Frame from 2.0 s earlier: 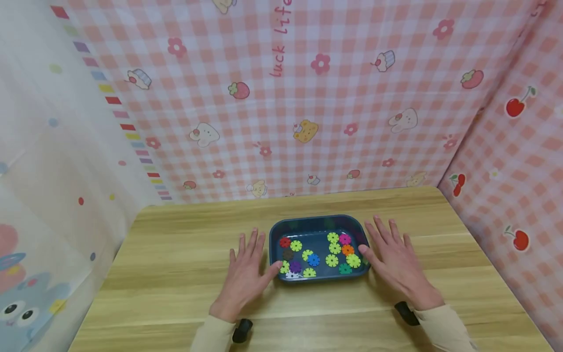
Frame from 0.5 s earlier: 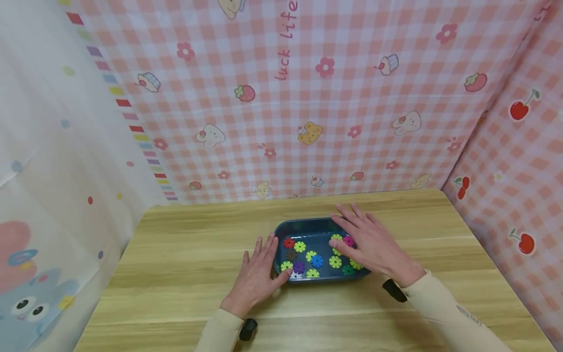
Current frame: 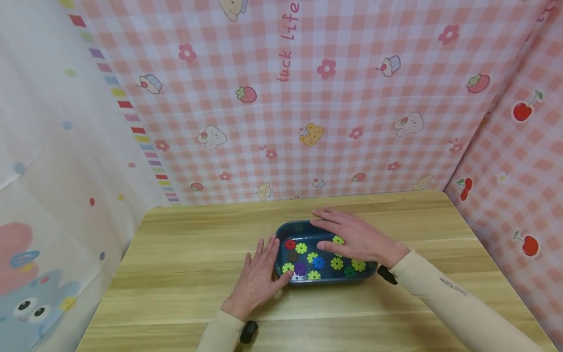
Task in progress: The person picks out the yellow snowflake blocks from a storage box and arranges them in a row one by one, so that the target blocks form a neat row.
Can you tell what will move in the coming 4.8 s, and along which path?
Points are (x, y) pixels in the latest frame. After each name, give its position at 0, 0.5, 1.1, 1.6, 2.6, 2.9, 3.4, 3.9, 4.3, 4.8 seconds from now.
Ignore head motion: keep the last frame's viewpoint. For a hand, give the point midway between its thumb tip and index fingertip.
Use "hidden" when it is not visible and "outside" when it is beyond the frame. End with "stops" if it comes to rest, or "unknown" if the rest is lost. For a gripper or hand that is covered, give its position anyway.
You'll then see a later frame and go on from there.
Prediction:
yellow snowflake block: (301, 248) (301, 248) (301, 248) (301, 248) (303, 251) (303, 251) (304, 246) (309, 237) (314, 238) (317, 252)
right hand: (312, 232) (302, 238) (298, 244) (296, 246) (297, 250) (296, 251) (297, 247) (302, 238) (306, 238) (309, 250)

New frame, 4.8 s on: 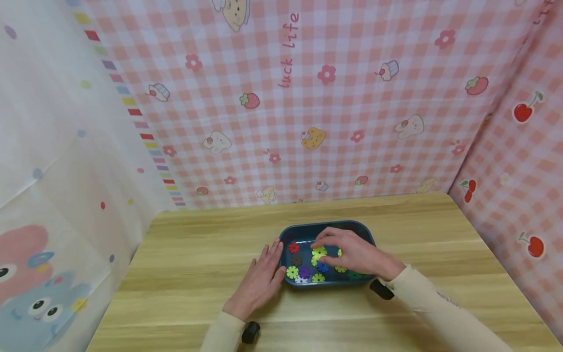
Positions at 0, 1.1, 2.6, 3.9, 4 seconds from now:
yellow snowflake block: (319, 252) (309, 298) (302, 330) stops
right hand: (312, 252) (303, 297) (294, 326) (300, 266) (298, 263)

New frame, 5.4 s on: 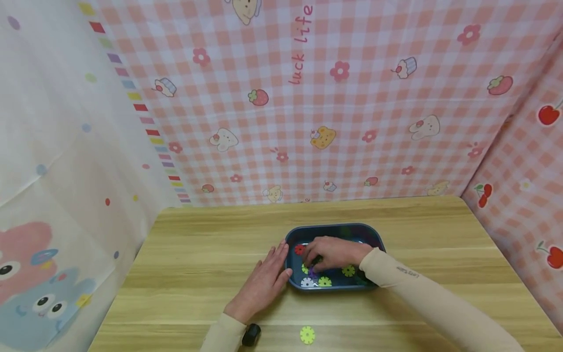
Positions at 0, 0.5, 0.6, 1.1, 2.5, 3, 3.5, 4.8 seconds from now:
yellow snowflake block: (305, 268) (309, 268) (309, 268) (309, 268) (317, 256) (328, 262) (334, 285) (327, 328)
right hand: (306, 266) (315, 271) (314, 273) (306, 264) (313, 251) (323, 255) (329, 276) (321, 314)

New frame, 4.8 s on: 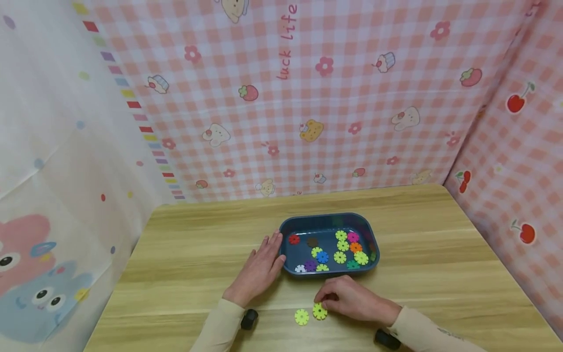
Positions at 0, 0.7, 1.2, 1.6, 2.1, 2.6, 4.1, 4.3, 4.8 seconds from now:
right hand: (314, 298) (317, 300) (324, 273) (321, 255) (319, 257) (317, 249) (313, 253) stops

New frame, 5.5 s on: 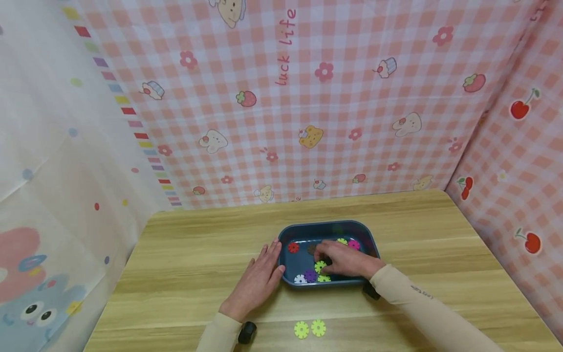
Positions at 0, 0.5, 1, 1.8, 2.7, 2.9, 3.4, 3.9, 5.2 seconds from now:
yellow snowflake block: (320, 267) (322, 263) (325, 263) (329, 273) (336, 295) (336, 299) (336, 309) (335, 313) (334, 321)
right hand: (315, 263) (317, 256) (320, 255) (325, 264) (333, 284) (332, 288) (332, 296) (332, 301) (330, 308)

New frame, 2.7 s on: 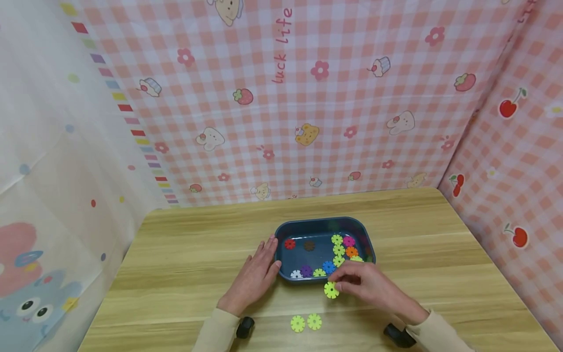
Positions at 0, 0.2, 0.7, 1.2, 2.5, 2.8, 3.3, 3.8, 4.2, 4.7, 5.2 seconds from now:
yellow snowflake block: (332, 289) (332, 293) (331, 303) (331, 307) (329, 315) (330, 317) (333, 318) stops
right hand: (328, 279) (328, 283) (328, 291) (328, 295) (326, 302) (326, 304) (328, 303) (330, 303) (331, 287) (322, 264) (317, 262)

